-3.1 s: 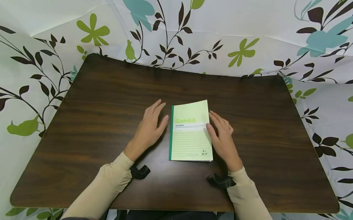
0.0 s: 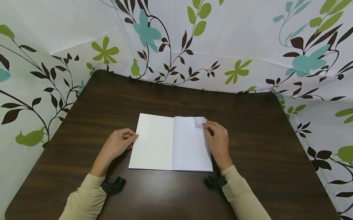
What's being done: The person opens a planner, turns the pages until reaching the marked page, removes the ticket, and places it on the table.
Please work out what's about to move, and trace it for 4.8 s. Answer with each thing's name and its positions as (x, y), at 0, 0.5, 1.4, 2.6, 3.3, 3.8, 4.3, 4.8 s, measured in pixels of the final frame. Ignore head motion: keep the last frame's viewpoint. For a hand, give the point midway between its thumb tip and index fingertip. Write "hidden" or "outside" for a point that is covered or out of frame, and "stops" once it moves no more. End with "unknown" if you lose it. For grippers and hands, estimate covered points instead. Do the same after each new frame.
right hand: (203, 126) (192, 134) (163, 156) (183, 138) (199, 131) (204, 125) (202, 126) (194, 133)

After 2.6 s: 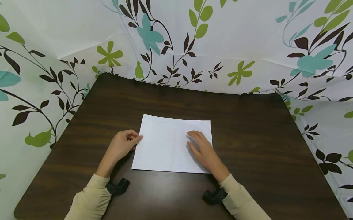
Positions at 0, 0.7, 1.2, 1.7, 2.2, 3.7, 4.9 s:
right hand: (186, 139) (202, 132) (207, 126) (205, 127) (197, 135) (163, 156) (149, 161)

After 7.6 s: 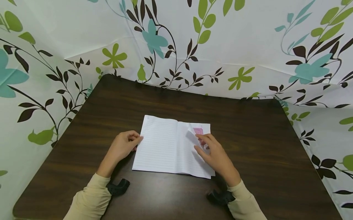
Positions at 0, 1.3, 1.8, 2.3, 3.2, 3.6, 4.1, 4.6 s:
pink paper ticket: (199, 133) (199, 133) (199, 133) (199, 133) (199, 133) (199, 133) (192, 148) (193, 150)
right hand: (195, 143) (174, 160) (164, 163) (154, 164) (170, 151) (202, 140) stops

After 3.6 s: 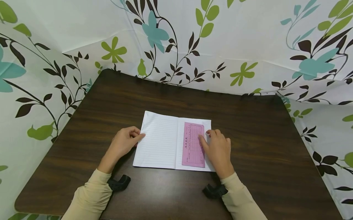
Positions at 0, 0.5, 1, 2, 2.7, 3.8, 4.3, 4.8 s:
pink paper ticket: (194, 144) (195, 145) (194, 146) (201, 135) (233, 146) (240, 147) stops
right hand: (203, 137) (201, 137) (202, 137) (211, 134) (242, 137) (216, 133) (210, 134) (211, 134)

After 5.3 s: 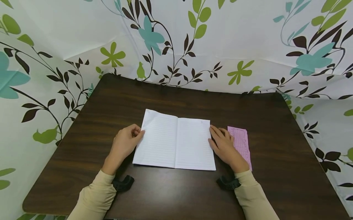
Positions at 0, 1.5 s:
green notebook: (176, 142) (194, 143)
left hand: (140, 133) (214, 142)
right hand: (209, 134) (222, 128)

